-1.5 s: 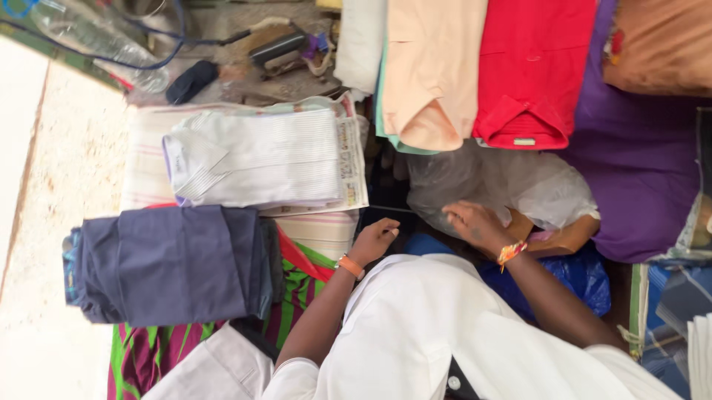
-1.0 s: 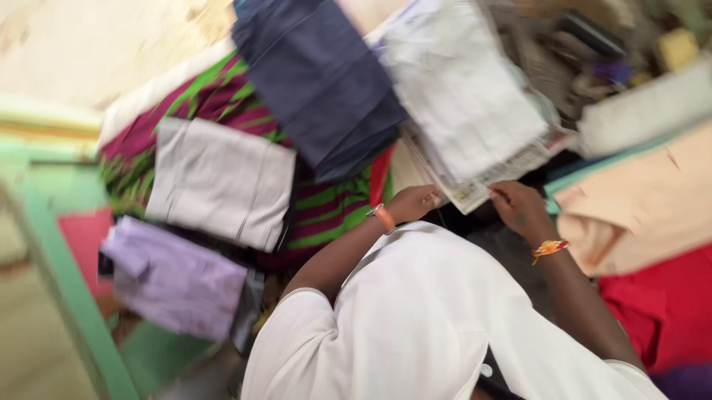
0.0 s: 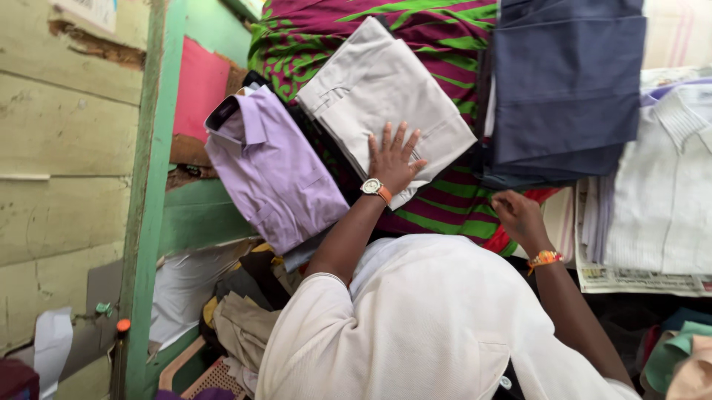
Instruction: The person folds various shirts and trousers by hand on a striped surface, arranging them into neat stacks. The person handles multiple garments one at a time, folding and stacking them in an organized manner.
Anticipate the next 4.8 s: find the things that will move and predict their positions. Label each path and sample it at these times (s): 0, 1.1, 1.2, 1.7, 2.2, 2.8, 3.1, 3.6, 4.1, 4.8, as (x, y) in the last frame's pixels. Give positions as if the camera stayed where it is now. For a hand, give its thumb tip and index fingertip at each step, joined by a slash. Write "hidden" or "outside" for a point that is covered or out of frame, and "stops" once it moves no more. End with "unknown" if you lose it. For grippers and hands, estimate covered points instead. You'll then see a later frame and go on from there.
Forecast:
stack of folded shirts with peach shirt on top: (690, 372) (690, 372) (690, 372) (680, 359) (663, 358) (660, 360) (680, 361) (685, 359) (693, 362) outside
left hand: (427, 160)/(418, 130) (627, 315)/(636, 312) (668, 331)/(679, 328) (650, 327)/(652, 325) (650, 323)/(653, 320) (655, 329)/(657, 331) (633, 320)/(637, 322) (603, 307)/(607, 307) (601, 305)/(605, 305) (566, 289)/(571, 289)
right hand: (493, 203)/(494, 198) outside outside outside outside outside outside outside outside outside

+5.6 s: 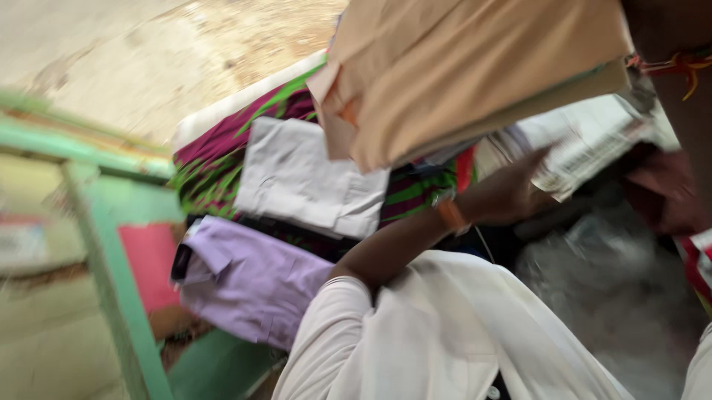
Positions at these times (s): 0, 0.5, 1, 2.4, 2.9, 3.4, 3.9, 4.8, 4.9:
stack of folded shirts with peach shirt on top: (473, 69) (356, 95) (323, 167) (313, 182) (301, 179) stops
folded maroon shirt: (665, 191) (665, 191) (665, 191) (665, 191) (665, 191) (704, 182) outside (475, 130) (374, 153)
left hand: (549, 190)/(550, 142) (269, 123)/(281, 108) (249, 167)/(244, 159) (286, 186)/(276, 163) (329, 173)/(323, 170) (583, 170)/(591, 163) (538, 157)/(540, 153) (474, 180)/(490, 177) (395, 187)/(411, 170)
right hand: (582, 127)/(604, 111) (428, 118)/(441, 118) (393, 188)/(397, 191) (359, 219)/(353, 178) (561, 199)/(565, 198) outside outside (461, 73)/(459, 69) (313, 100)/(306, 95)

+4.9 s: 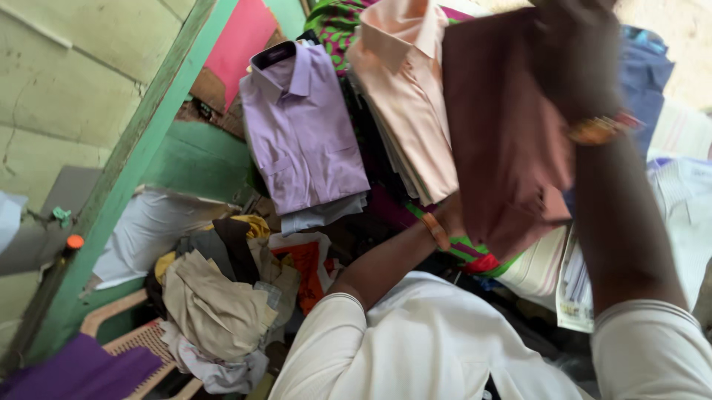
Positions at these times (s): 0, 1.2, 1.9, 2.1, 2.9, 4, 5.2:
folded maroon shirt: (510, 133) (441, 100) stops
folded navy trousers: (639, 94) (591, 131) (615, 126) (667, 109) (427, 92) hidden hidden
left hand: (476, 178)/(501, 181) (560, 156)/(557, 130) (534, 136)/(518, 110) (561, 126)/(548, 113) (404, 122)/(400, 114) (389, 372)/(384, 371) (337, 317)/(333, 314)
right hand: (542, 36)/(544, 25) (624, 131)/(659, 125) (649, 130)/(653, 103) (705, 96)/(703, 63) (505, 106)/(484, 87) (435, 186)/(430, 178) (434, 201)/(436, 194)

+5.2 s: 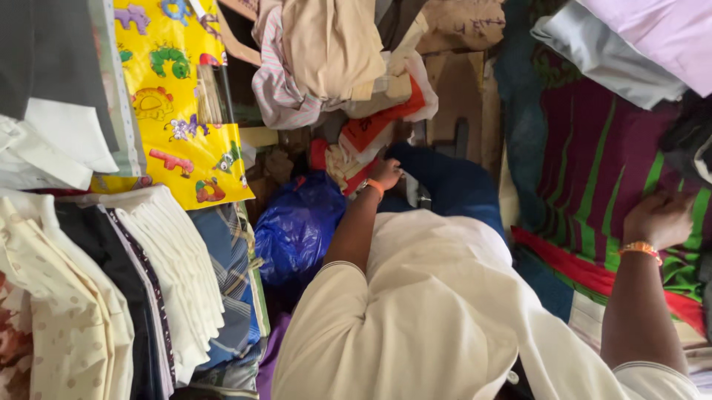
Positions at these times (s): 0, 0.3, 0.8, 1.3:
orange and white plastic bag: (387, 117) (387, 117) (401, 141) (444, 88)
left hand: (405, 170)/(401, 164) (379, 170)/(373, 163) (402, 150)/(396, 142) (420, 161)/(426, 164)
right hand: (665, 199)/(676, 196) (664, 201)/(669, 197) (659, 209)/(661, 210) (513, 166)/(512, 140)

